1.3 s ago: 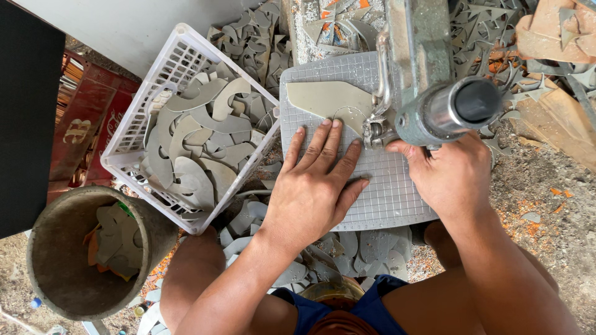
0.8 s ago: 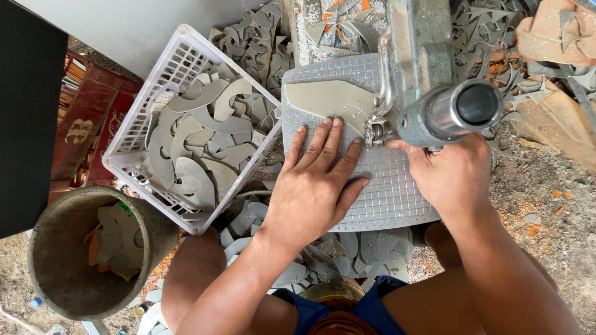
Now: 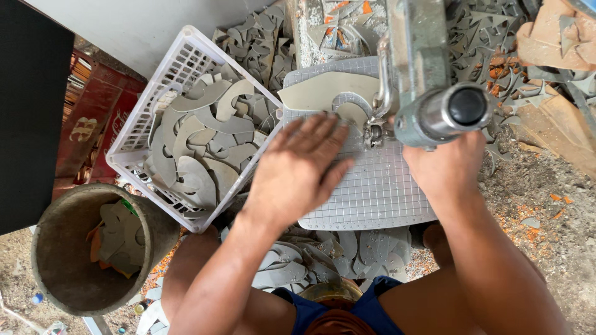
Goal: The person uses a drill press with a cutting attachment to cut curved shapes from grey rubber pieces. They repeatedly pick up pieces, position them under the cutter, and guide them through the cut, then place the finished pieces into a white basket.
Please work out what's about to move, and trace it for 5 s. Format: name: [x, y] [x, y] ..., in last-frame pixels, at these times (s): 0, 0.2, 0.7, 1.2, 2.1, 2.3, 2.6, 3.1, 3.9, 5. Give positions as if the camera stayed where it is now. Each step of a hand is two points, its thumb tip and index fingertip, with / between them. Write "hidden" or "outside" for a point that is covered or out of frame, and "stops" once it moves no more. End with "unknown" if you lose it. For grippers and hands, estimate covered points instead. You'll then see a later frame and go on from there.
curved grey rubber piece with notch: [331, 86] [325, 75] [253, 96] [191, 113] stops
wavy grey rubber blank: hidden hidden hidden hidden hidden hidden hidden [332, 218] [362, 162] [360, 157]
left hand: [349, 156]/[341, 118] [309, 103]/[277, 69] [331, 220]/[327, 208] [335, 197]/[328, 180] [336, 197]/[332, 171] [332, 201]/[330, 178] [328, 222]/[322, 215] [324, 235]/[324, 238] [328, 175]/[330, 145] [323, 167]/[329, 141]
right hand: [400, 122]/[413, 118] [418, 119]/[422, 109] [478, 133]/[489, 121] [488, 134]/[501, 128] [483, 153]/[494, 145] [472, 153]/[483, 149] [484, 157]/[494, 147] [447, 188]/[454, 173] [404, 191]/[397, 175] [409, 180]/[396, 168]

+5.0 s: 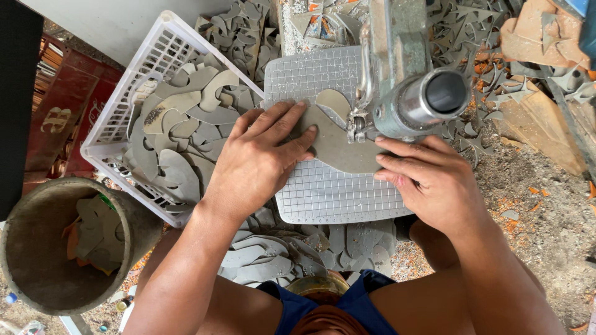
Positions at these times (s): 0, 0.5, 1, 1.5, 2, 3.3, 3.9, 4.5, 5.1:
wavy grey rubber blank: [343, 149] [345, 148] [347, 148] [350, 148] [354, 147] [348, 153] [351, 153] [353, 147] [354, 141]
left hand: [305, 160]/[311, 132] [312, 163]/[312, 134] [319, 169]/[315, 137] [329, 175]/[321, 144] [338, 177]/[331, 151] [318, 192]/[322, 165] [336, 197]/[334, 164] [350, 194]/[342, 162] [363, 193]/[350, 160]
right hand: [392, 173]/[380, 161] [393, 163]/[396, 147] [396, 150]/[407, 140] [419, 128]/[412, 122] [421, 109]/[425, 105] [366, 172]/[376, 151] [362, 171]/[378, 144] [367, 162]/[378, 135] [374, 156]/[378, 132]

